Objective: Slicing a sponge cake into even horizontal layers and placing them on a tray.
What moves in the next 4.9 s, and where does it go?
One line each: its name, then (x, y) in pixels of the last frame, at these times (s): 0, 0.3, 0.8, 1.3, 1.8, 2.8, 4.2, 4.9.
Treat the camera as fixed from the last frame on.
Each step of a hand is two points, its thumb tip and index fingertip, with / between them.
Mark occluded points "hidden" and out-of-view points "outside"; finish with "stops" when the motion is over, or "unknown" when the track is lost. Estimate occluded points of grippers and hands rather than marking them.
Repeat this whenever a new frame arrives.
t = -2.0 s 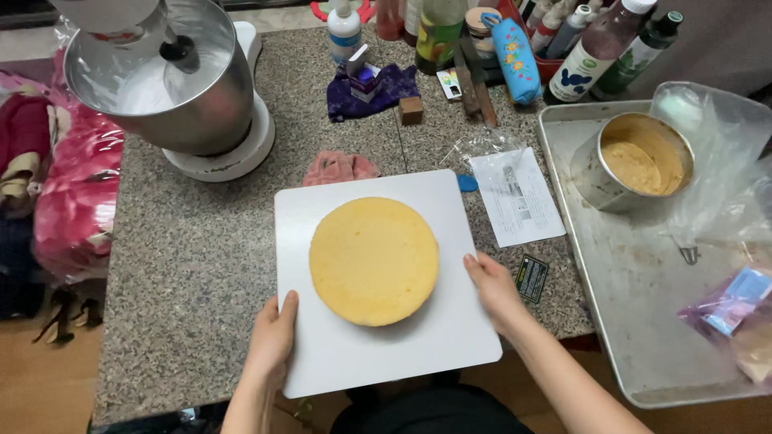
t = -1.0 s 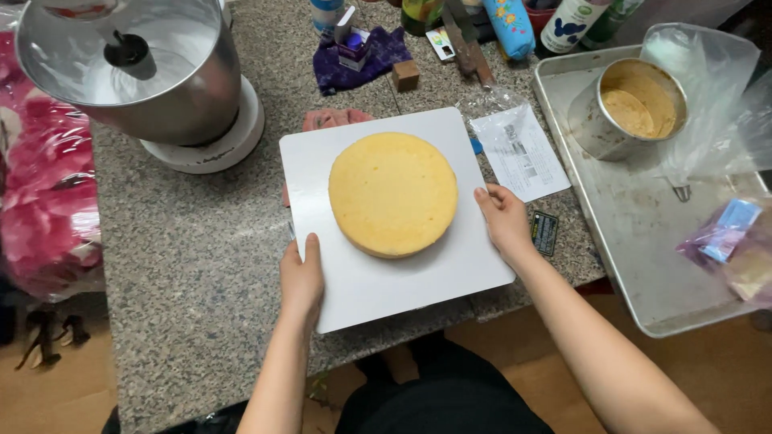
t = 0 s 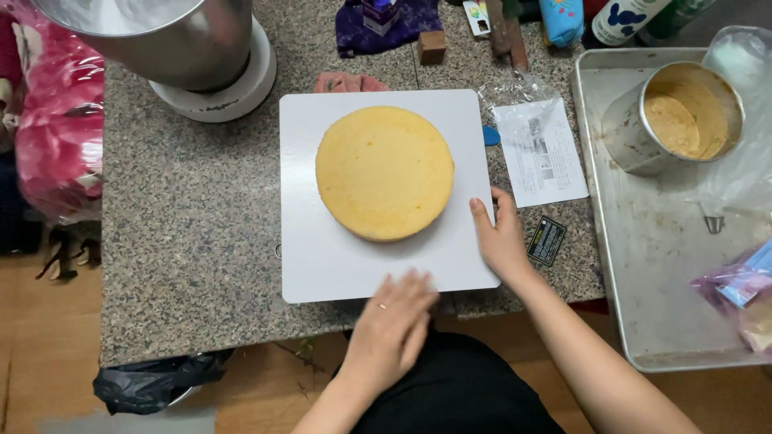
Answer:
round yellow sponge cake: (385, 174) (382, 176) (386, 180) (380, 187) (379, 190) (380, 203) (394, 186) (389, 188)
square white cake board: (386, 194) (385, 193) (385, 200) (383, 206) (375, 209) (388, 212) (377, 207) (381, 206)
long serrated knife with wooden handle: (496, 24) (496, 24) (496, 24) (496, 24) (496, 24) outside (536, 183) (534, 163)
left hand: (422, 320)/(428, 292) (397, 312)/(368, 272) (326, 250)/(288, 220) (327, 246)/(292, 215) (326, 233)/(310, 196) (335, 218)/(317, 178) (293, 220)/(267, 176) (272, 230)/(258, 200)
right hand: (474, 202)/(484, 192) (456, 227)/(457, 190) (457, 248)/(466, 208) (487, 210)/(510, 174) (523, 160)/(546, 133) (486, 43)/(505, 23) (491, 263)/(497, 268) (500, 238)/(504, 238)

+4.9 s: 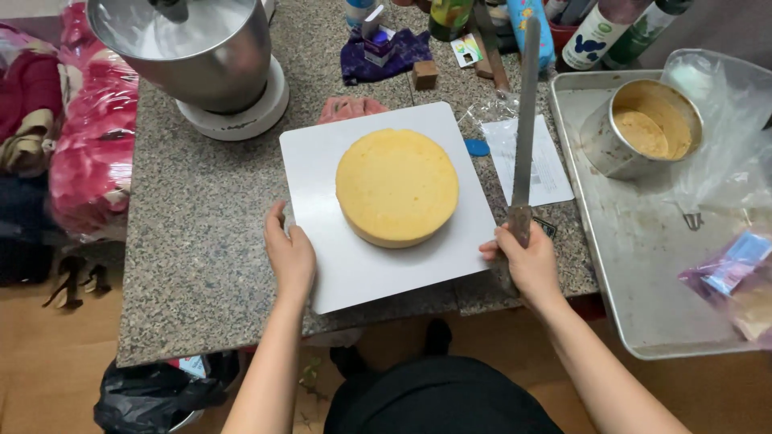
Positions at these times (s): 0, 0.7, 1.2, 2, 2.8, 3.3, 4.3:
long serrated knife with wooden handle: (523, 157) (533, 149) (539, 154) (535, 143) (541, 148) (504, 142) (495, 167)
left hand: (292, 228)/(279, 202) (374, 291)/(338, 255) (348, 252)/(333, 226) (314, 242)/(290, 231) (342, 233)/(327, 214) (323, 224)/(313, 204) (392, 189)/(388, 153)
right hand: (499, 229)/(502, 229) (503, 222)/(501, 214) (507, 226)/(503, 219) (499, 212)/(502, 208) (504, 233)/(506, 224) (482, 216)/(481, 207) (489, 227)/(491, 214)

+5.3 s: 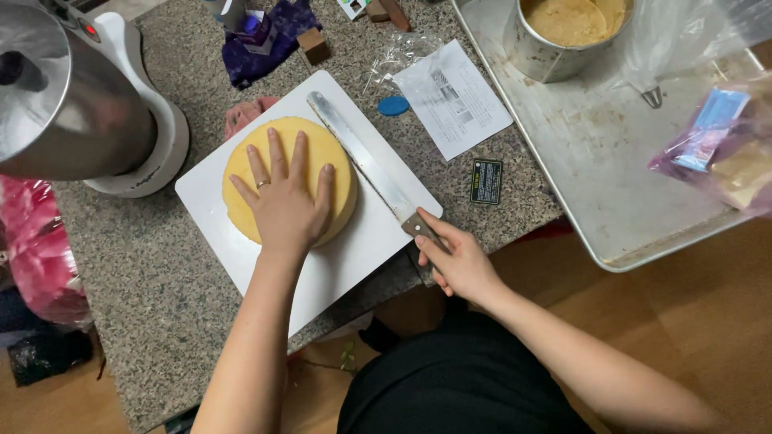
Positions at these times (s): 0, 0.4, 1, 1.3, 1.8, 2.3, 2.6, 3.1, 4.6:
long serrated knife with wooden handle: (378, 180) (381, 187) (369, 184) (370, 187) (382, 199) (367, 199) (375, 208) (375, 212) (345, 225)
left hand: (330, 171)/(300, 135) (330, 172)/(303, 135) (328, 169)/(296, 137) (329, 171)/(299, 137) (250, 184)/(215, 156) (262, 236)/(225, 222) stops
right hand: (419, 244)/(417, 210) (422, 251)/(419, 218) (410, 242)/(409, 209) (410, 246)/(409, 214) (428, 275)/(427, 236) (406, 264)/(404, 223) (418, 278)/(416, 236) (418, 280)/(414, 237) (382, 276)/(376, 235)

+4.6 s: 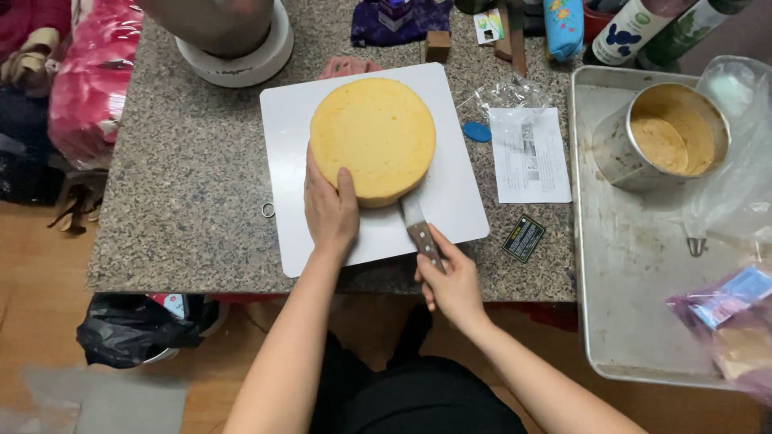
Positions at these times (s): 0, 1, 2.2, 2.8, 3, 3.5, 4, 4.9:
round yellow sponge cake: (373, 142) (368, 146) (372, 142) (380, 143) (379, 142) (380, 143) (386, 145) (390, 139)
long serrated knife with wooden handle: (408, 201) (377, 203) (360, 200) (363, 208) (358, 206) (351, 199) (339, 221) (466, 192)
left hand: (344, 170)/(310, 143) (344, 173)/(304, 146) (334, 170)/(312, 143) (328, 167)/(318, 146) (328, 169)/(320, 145) (331, 170)/(316, 146) (264, 184)/(242, 163) (349, 148)/(323, 122)
right hand: (418, 261)/(428, 224) (393, 263)/(405, 225) (379, 270)/(389, 231) (379, 283)/(389, 243) (374, 278)/(384, 238) (372, 275)/(380, 235) (386, 313)/(389, 267) (467, 272)/(482, 236)

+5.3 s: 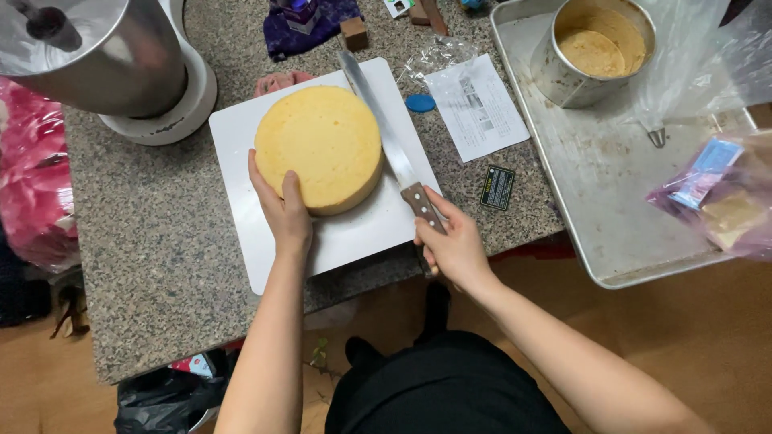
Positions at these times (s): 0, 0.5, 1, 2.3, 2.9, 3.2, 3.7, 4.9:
long serrated knife with wooden handle: (394, 154) (386, 151) (379, 150) (366, 148) (367, 187) (346, 167) (346, 188) (313, 193)
left hand: (291, 173)/(253, 151) (291, 172)/(252, 152) (295, 171)/(252, 155) (357, 123)/(336, 86) (352, 119)/(330, 84) (353, 122)/(330, 87) (352, 120)/(329, 87) (347, 120)/(318, 88)
right hand: (416, 225)/(424, 188) (404, 221)/(413, 182) (396, 220)/(406, 181) (383, 213)/(391, 176) (392, 257)/(396, 216) (370, 234)/(373, 192) (373, 257)/(376, 214) (341, 259)/(346, 215)

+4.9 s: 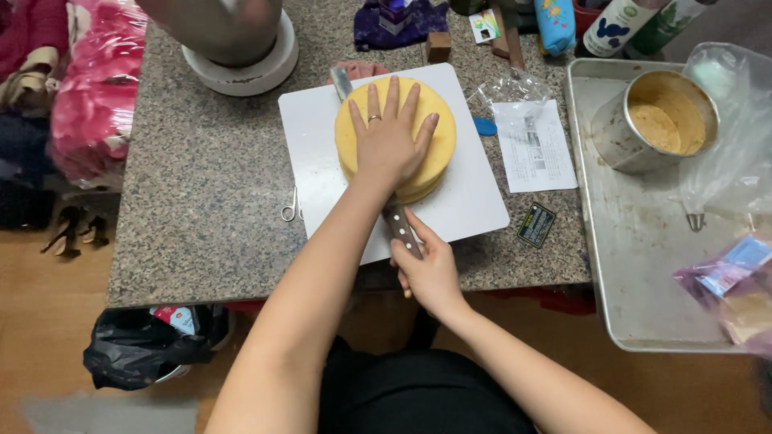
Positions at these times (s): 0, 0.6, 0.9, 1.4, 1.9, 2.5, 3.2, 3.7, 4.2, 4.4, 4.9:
long serrated knife with wooden handle: (381, 178) (379, 199) (370, 196) (368, 195) (349, 207) (266, 236) (27, 337) (52, 282) outside (250, 155) (539, 189)
left hand: (431, 121)/(411, 85) (344, 146)/(326, 124) (343, 144)/(328, 124) (340, 142)/(328, 122) (283, 170)/(282, 148) (222, 267)/(218, 253) (18, 387)/(57, 363) (91, 409)/(110, 401) (122, 352)/(116, 348) (197, 277)/(214, 281) (350, 232)/(358, 232)
right hand: (392, 247)/(404, 208) (395, 274)/(406, 234) (382, 265)/(394, 225) (382, 265)/(394, 226) (374, 281)/(380, 239) (311, 310)/(311, 265) (123, 335)/(88, 307) (140, 268)/(97, 260) (119, 328)/(109, 290) (301, 258)/(317, 223) (536, 253)/(554, 239)

